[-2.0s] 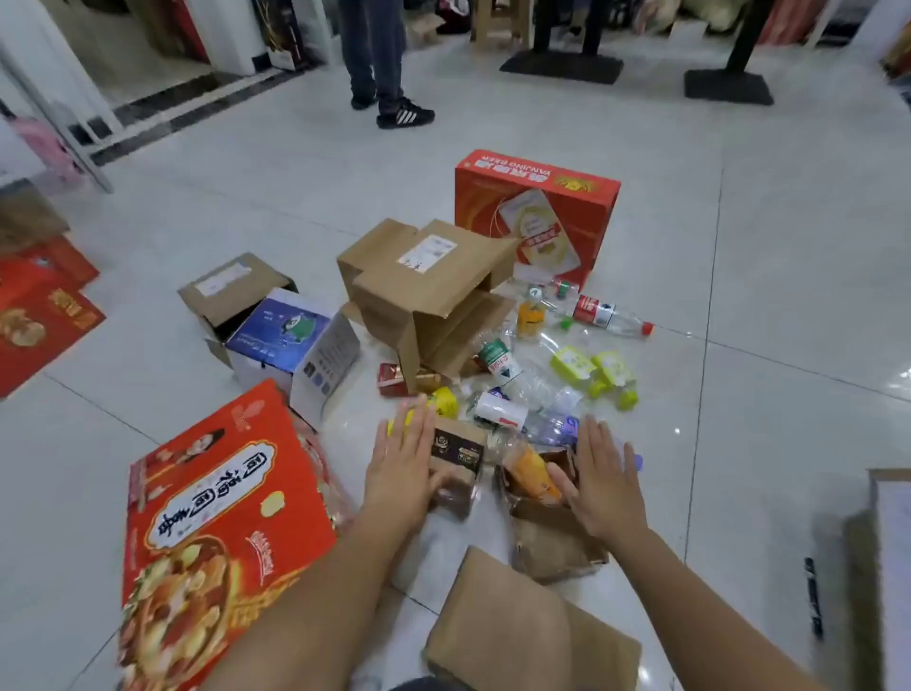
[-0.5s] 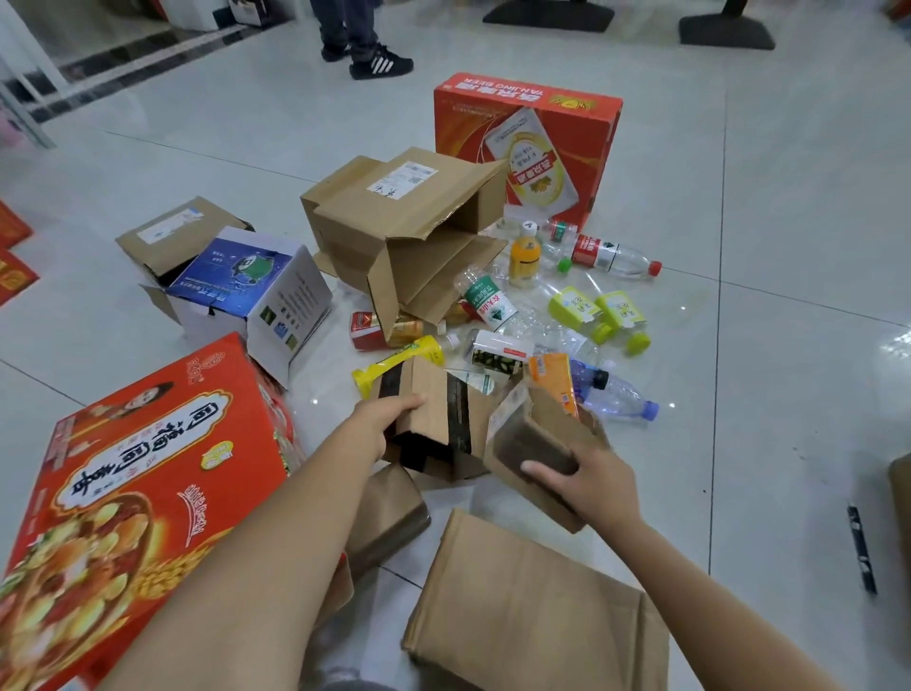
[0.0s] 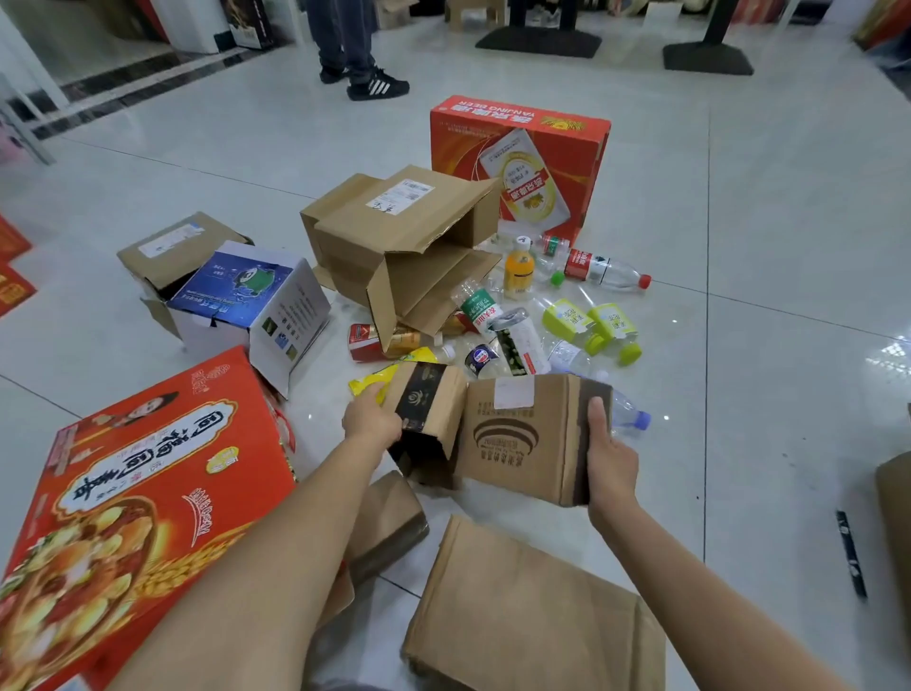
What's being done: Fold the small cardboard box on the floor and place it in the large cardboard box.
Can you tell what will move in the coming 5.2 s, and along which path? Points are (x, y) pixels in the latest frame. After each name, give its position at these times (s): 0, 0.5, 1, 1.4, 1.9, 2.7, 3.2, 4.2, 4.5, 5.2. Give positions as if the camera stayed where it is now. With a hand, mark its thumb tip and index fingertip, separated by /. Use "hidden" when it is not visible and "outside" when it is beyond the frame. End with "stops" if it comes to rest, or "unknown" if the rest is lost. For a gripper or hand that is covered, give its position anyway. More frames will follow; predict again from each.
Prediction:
small cardboard box with black tape: (424, 416) (422, 406) (416, 428) (422, 419) (446, 327) hidden hidden hidden hidden hidden
small cardboard box with round printed logo: (530, 436) (549, 434) (554, 419) (559, 408) (621, 339) hidden hidden hidden hidden hidden
left hand: (391, 427)/(381, 384) (369, 386)/(365, 369) (361, 426)/(333, 413) (391, 439)/(381, 421) (456, 310)/(436, 320) unknown
right hand: (591, 398)/(573, 440) (625, 401)/(602, 439) (631, 401)/(594, 433) (635, 395)/(603, 423) (689, 333)/(639, 390) unknown

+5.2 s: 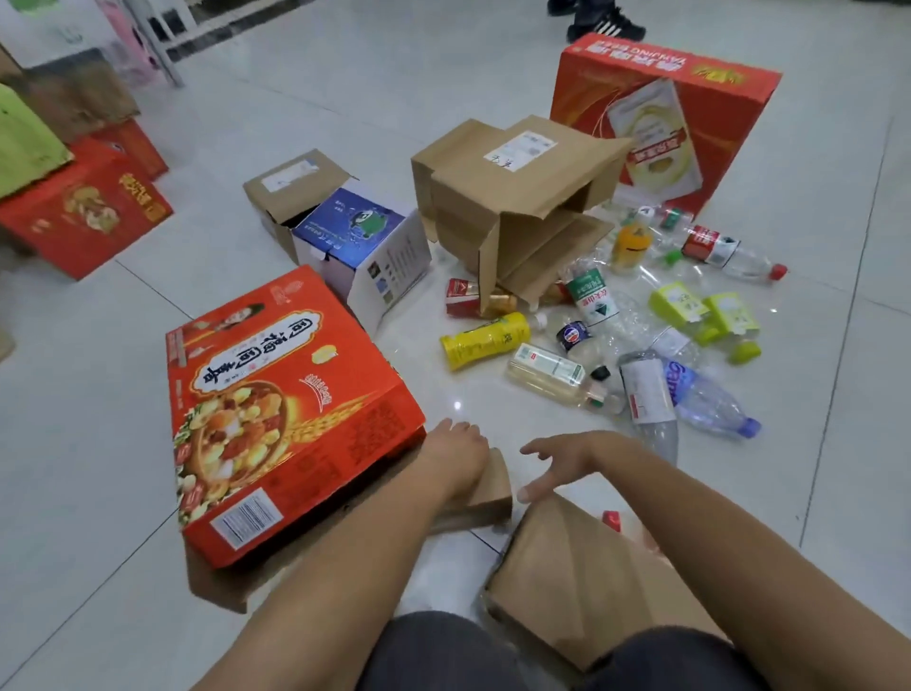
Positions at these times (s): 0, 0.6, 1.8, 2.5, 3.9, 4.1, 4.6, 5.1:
narrow brown cardboard box: (473, 494) (457, 481) (459, 484) (482, 503) (478, 473) (540, 445) hidden hidden
plain brown taped cardboard box: (591, 584) (585, 544) (570, 444) (577, 469) (586, 395) (678, 400) hidden hidden
left hand: (477, 448)/(482, 431) (483, 462)/(464, 416) (467, 421)/(441, 401) (489, 447)/(468, 424) (489, 402)/(476, 408) (547, 391)/(541, 384) unknown
right hand: (514, 495)/(520, 445) (555, 457)/(572, 450) (585, 382)/(601, 329) (545, 420)/(603, 362) (580, 437)/(588, 439) (651, 459)/(636, 463) unknown

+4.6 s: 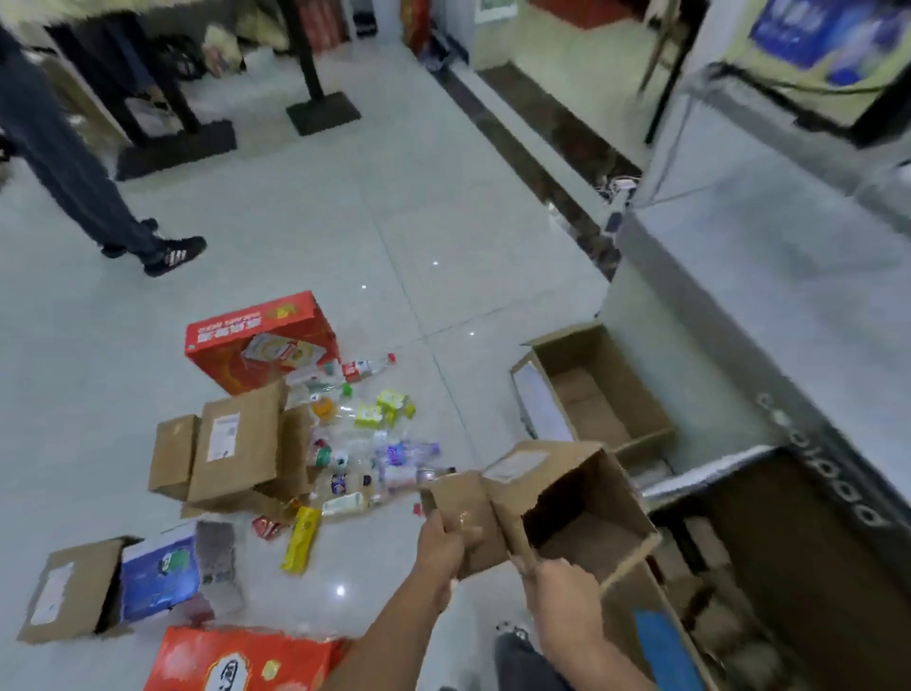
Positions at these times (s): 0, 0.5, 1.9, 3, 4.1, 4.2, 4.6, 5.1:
narrow brown cardboard box: (464, 523) outside (714, 518) hidden hidden hidden hidden hidden
plain brown taped cardboard box: (572, 513) outside (705, 573) hidden hidden hidden hidden hidden
blue and white carton: (177, 574) (177, 574) (177, 574) (177, 574) (179, 575) (178, 573) (192, 576) (201, 577)
open cardboard box with white shipping label: (249, 449) (249, 449) (249, 449) (249, 449) (250, 452) (250, 450) (255, 456) (265, 462)
left hand: (478, 539)/(467, 514) outside (493, 581)/(452, 553) (314, 608)/(278, 613) (237, 595)/(218, 601) (235, 595)/(223, 595) (239, 587)/(240, 588) (197, 587)/(205, 581)
right hand: (538, 578)/(529, 590) outside (525, 552)/(540, 528) (306, 580)/(305, 558) (260, 530)/(262, 506) (262, 522)/(262, 501) (276, 511)/(268, 506) (276, 498)/(282, 477)

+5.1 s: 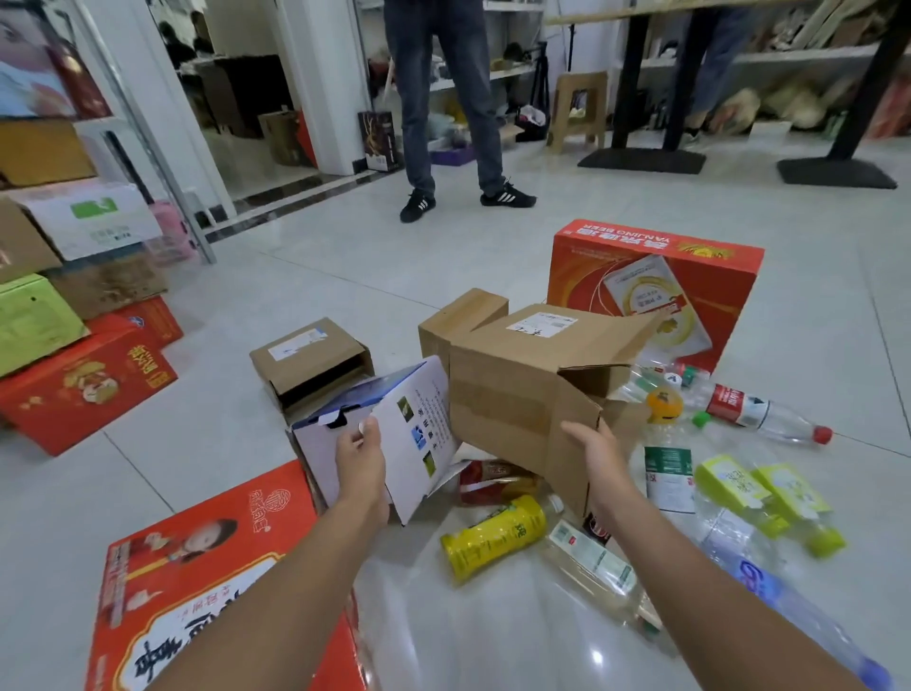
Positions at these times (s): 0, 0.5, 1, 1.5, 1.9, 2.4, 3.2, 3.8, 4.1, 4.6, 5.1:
blue and white carton: (377, 439) (362, 470) (379, 495) (372, 525) (367, 544) (363, 586) (432, 621) (446, 637) (417, 442) outside hidden
open cardboard box with white shipping label: (548, 392) (551, 407) (584, 442) (576, 447) (570, 452) (574, 457) (542, 428) (527, 418) (594, 406) outside hidden
left hand: (368, 418)/(379, 427) (439, 391)/(447, 385) (431, 391)/(471, 417) (463, 483)/(382, 508) (437, 504)/(328, 486) (356, 541)/(298, 550) (418, 451)/(390, 515) (417, 516)/(420, 516) (440, 432)/(414, 461) unknown
right hand: (552, 419)/(572, 411) (590, 373)/(538, 399) (516, 453)/(533, 441) (492, 489)/(511, 470) (484, 506)/(503, 479) (484, 526)/(493, 495) (523, 526)/(519, 487) (546, 515)/(538, 495) (590, 451)/(574, 439) unknown

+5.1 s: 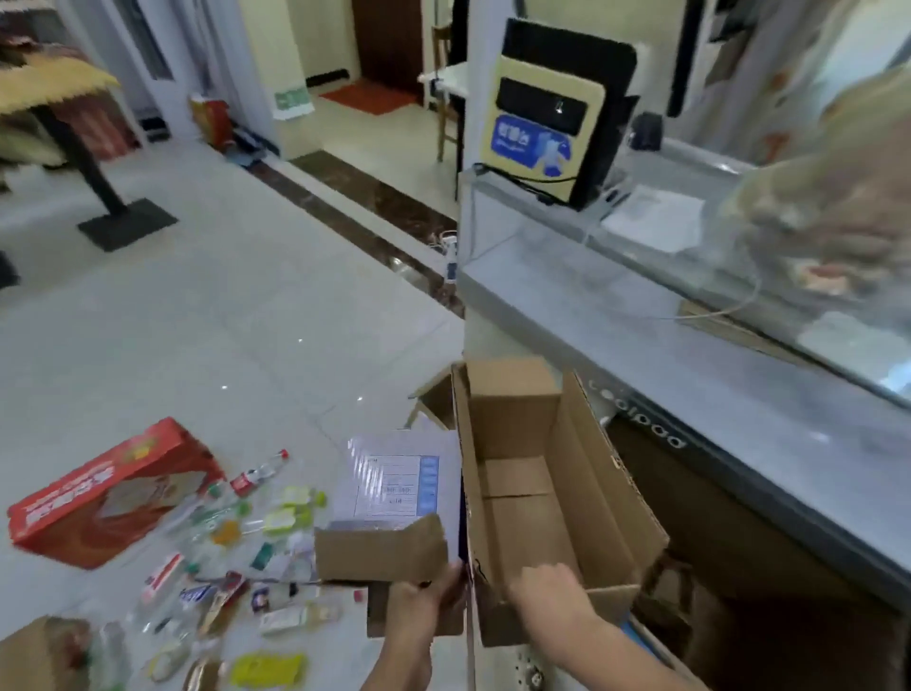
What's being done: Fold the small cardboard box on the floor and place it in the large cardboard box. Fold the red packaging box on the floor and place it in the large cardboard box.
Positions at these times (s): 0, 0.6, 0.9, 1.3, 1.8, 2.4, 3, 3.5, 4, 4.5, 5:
blue and white carton: (403, 513) (662, 514) (625, 513) (650, 514) (779, 534) (724, 567) (615, 509) hidden hidden hidden hidden
open cardboard box with white shipping label: (544, 499) (691, 561) (763, 592) (695, 519) (695, 519) (695, 519) (695, 519) hidden hidden hidden hidden
left hand: (466, 573)/(467, 575) (683, 582)/(689, 595) (653, 572)/(655, 586) (668, 567)/(666, 575) (756, 574)/(744, 558) (669, 573)/(651, 563) (503, 593)/(485, 604) outside outside outside outside

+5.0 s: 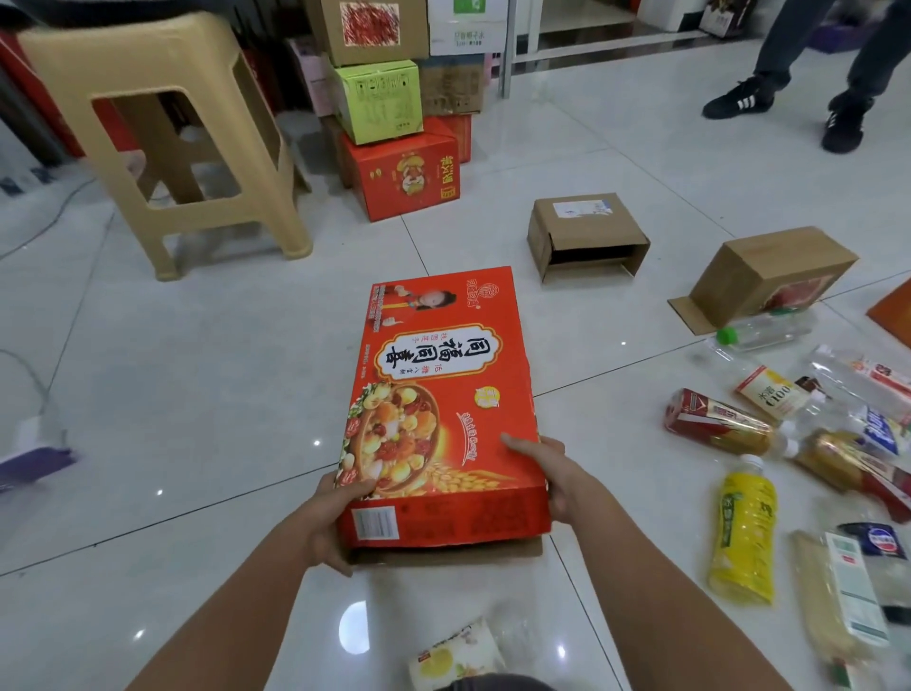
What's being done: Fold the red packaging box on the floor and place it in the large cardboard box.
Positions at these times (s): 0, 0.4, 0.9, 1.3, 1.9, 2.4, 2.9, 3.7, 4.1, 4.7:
red packaging box with food picture: (441, 403) (438, 375) (431, 348) (441, 335) (444, 351) (440, 348) (441, 341) (428, 326) (432, 362) (455, 327)
left hand: (386, 487)/(350, 476) (381, 479)/(347, 464) (363, 458)/(346, 462) (355, 436)/(348, 439) (357, 426)/(353, 425) (346, 467)/(371, 423) (348, 435)/(356, 375) (353, 360)/(400, 367) (381, 428)/(386, 420) (304, 315)/(252, 318)
right hand: (492, 442)/(524, 441) (487, 464)/(514, 411) (498, 403)/(532, 356) (499, 426)/(534, 340) (523, 412)/(536, 381) (500, 435)/(531, 396) (504, 401)/(527, 381) (446, 395)/(467, 400) (458, 400)/(522, 349) (498, 334)/(459, 294)

